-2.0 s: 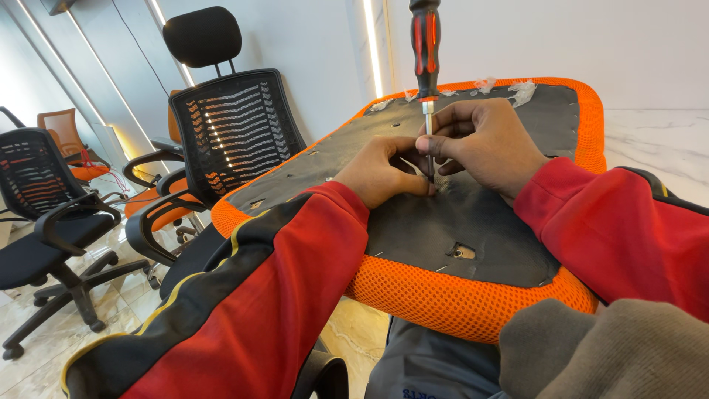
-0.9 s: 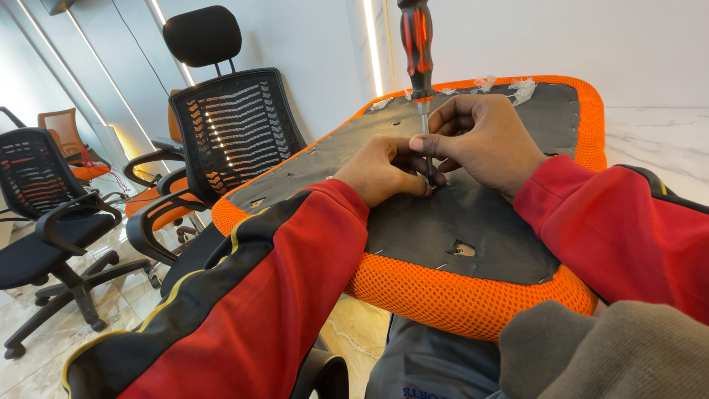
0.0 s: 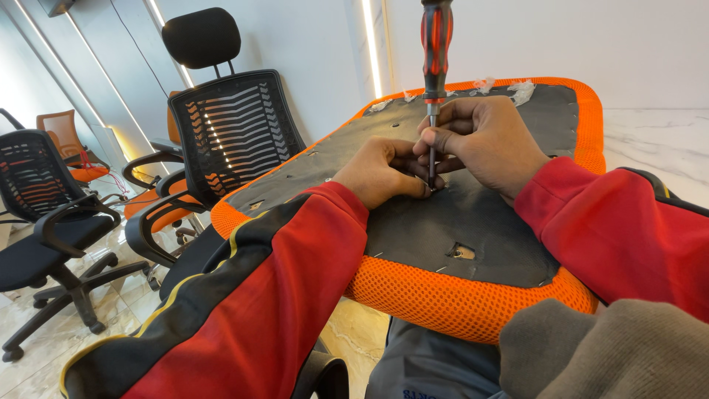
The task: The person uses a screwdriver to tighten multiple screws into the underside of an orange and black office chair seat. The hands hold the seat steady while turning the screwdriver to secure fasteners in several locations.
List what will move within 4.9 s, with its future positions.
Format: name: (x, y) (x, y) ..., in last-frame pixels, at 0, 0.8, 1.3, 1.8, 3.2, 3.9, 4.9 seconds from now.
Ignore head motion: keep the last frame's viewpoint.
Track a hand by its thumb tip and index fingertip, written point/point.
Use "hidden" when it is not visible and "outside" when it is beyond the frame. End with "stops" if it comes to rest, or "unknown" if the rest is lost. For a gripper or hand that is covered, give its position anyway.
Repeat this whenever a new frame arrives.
red and black screwdriver: (434, 93) (424, 93) (425, 94) (413, 96) (427, 94) (443, 93) (431, 94)
right hand: (427, 131)/(422, 129) (422, 138)/(415, 129) (422, 135)/(419, 129) (417, 149)/(417, 128) (419, 142)/(420, 139) stops

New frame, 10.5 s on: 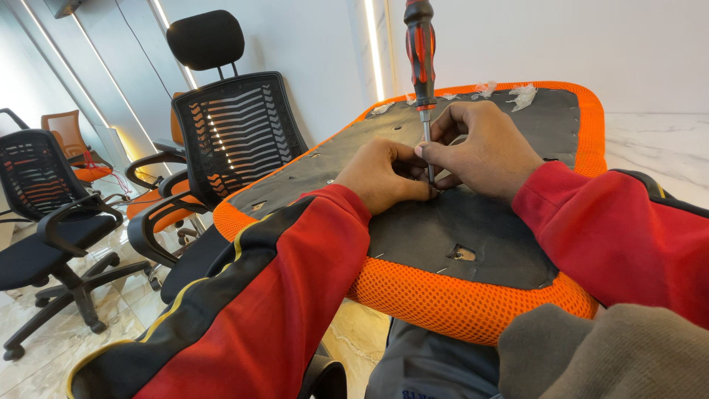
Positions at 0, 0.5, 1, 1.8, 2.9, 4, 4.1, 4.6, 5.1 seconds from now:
red and black screwdriver: (424, 98) (424, 97) (428, 95) (423, 98) (474, 111) (485, 109) (488, 107) (495, 107) (445, 130)
orange and black chair seat: (445, 203) (445, 203) (445, 203) (445, 203) (444, 203) (450, 188) (453, 187) (455, 182) (454, 189)
small silver screw: (433, 193) (431, 192) (435, 191) (433, 192) (481, 185) stops
left hand: (431, 191)/(430, 180) (429, 193)/(429, 184) (427, 191)/(427, 184) (426, 192)/(422, 187) (431, 184)/(417, 158) (476, 182)/(446, 157) (483, 178)/(451, 153) (384, 169)/(385, 141) (344, 183)/(310, 166)
right hand: (420, 145)/(431, 146) (420, 147)/(434, 147) (420, 144)/(436, 143) (418, 148)/(433, 151) (457, 143)/(456, 150) (478, 140)/(481, 148) (480, 137)/(485, 146) (485, 134)/(489, 144) (434, 140)/(443, 148)

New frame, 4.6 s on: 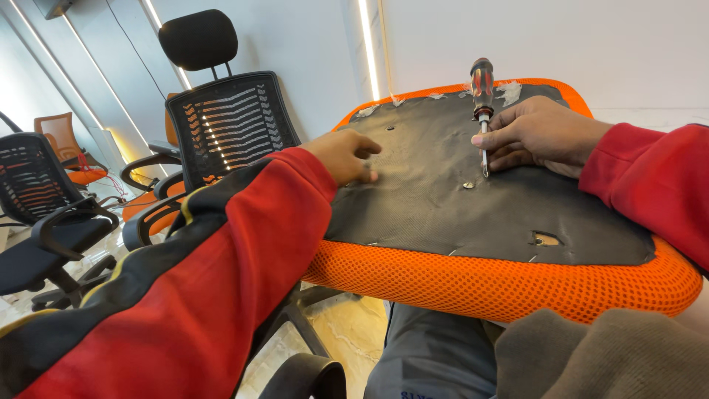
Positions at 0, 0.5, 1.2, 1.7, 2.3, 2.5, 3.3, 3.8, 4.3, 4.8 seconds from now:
red and black screwdriver: (483, 110) (435, 135) (427, 106) (422, 103) (403, 111) (396, 116) (413, 107) (406, 107) (419, 109) (415, 106)
orange and black chair seat: (449, 186) (448, 193) (486, 189) (475, 190) stops
small silver screw: (325, 194) (325, 194) (379, 193) (417, 192) hidden hidden (419, 195) (416, 198) stops
left hand: (377, 177)/(378, 148) (338, 192)/(304, 176) (431, 202)/(416, 187) (423, 203)/(412, 197) (425, 200)/(417, 192) (428, 200)/(419, 193) (422, 204)/(418, 192) stops
right hand: (475, 137)/(479, 147) (424, 146)/(433, 154) (419, 153)/(420, 157) (417, 154)/(416, 152) (401, 167)/(414, 152) (403, 169)/(415, 164) (418, 155)/(405, 150) (412, 155)/(402, 150) (410, 161)/(406, 153) (421, 147)/(406, 136)

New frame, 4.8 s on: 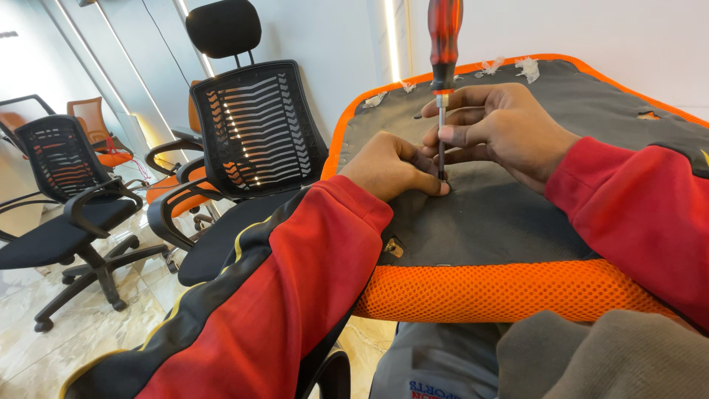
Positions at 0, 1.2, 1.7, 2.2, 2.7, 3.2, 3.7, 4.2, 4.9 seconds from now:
red and black screwdriver: (443, 82) (452, 79) (439, 79) (439, 74) (488, 63) (498, 114) (471, 120) (464, 95) (482, 87)
left hand: (441, 190)/(437, 179) (434, 191)/(439, 178) (431, 190)/(432, 177) (430, 189)/(430, 178) (431, 187)/(431, 178) (437, 186)/(435, 179) (439, 188)/(433, 161) (436, 187)/(413, 126) (439, 182)/(440, 142)
right hand: (447, 127)/(431, 115) (441, 129)/(434, 110) (442, 124)/(416, 106) (428, 124)/(411, 105) (451, 130)/(421, 128) (475, 136)/(478, 93) (482, 105)/(463, 107) (500, 76)/(486, 69) (456, 112)/(455, 90)

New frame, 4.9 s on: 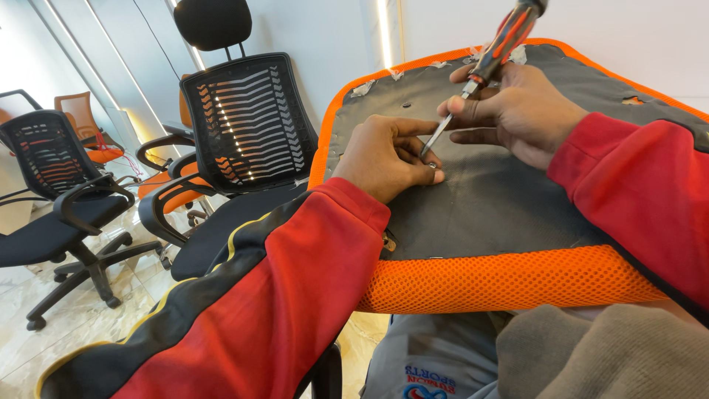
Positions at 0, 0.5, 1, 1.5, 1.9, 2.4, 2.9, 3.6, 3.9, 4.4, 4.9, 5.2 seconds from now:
red and black screwdriver: (482, 75) (471, 61) (432, 69) (446, 62) (426, 65) (431, 59) (435, 62) (447, 58) (453, 58) (452, 54) (413, 58) (424, 54)
left hand: (438, 175)/(439, 134) (442, 168)/(438, 149) (444, 171)/(439, 140) (447, 172)/(436, 126) (437, 177)/(439, 125) (438, 178)/(430, 117) (440, 180)/(440, 141) (438, 178)/(438, 141) (434, 177)/(432, 135) (436, 177)/(434, 138) (442, 178)/(436, 147) (440, 175)/(436, 144)
right hand: (455, 103)/(454, 79) (449, 100)/(449, 69) (433, 103)/(435, 89) (435, 101)/(437, 87) (425, 117)/(424, 108) (439, 113)/(418, 97) (427, 119)/(415, 109) (441, 111)/(417, 98) (433, 119)/(424, 99) (431, 124)/(416, 99) (418, 120)/(415, 112) (426, 101)/(415, 104)

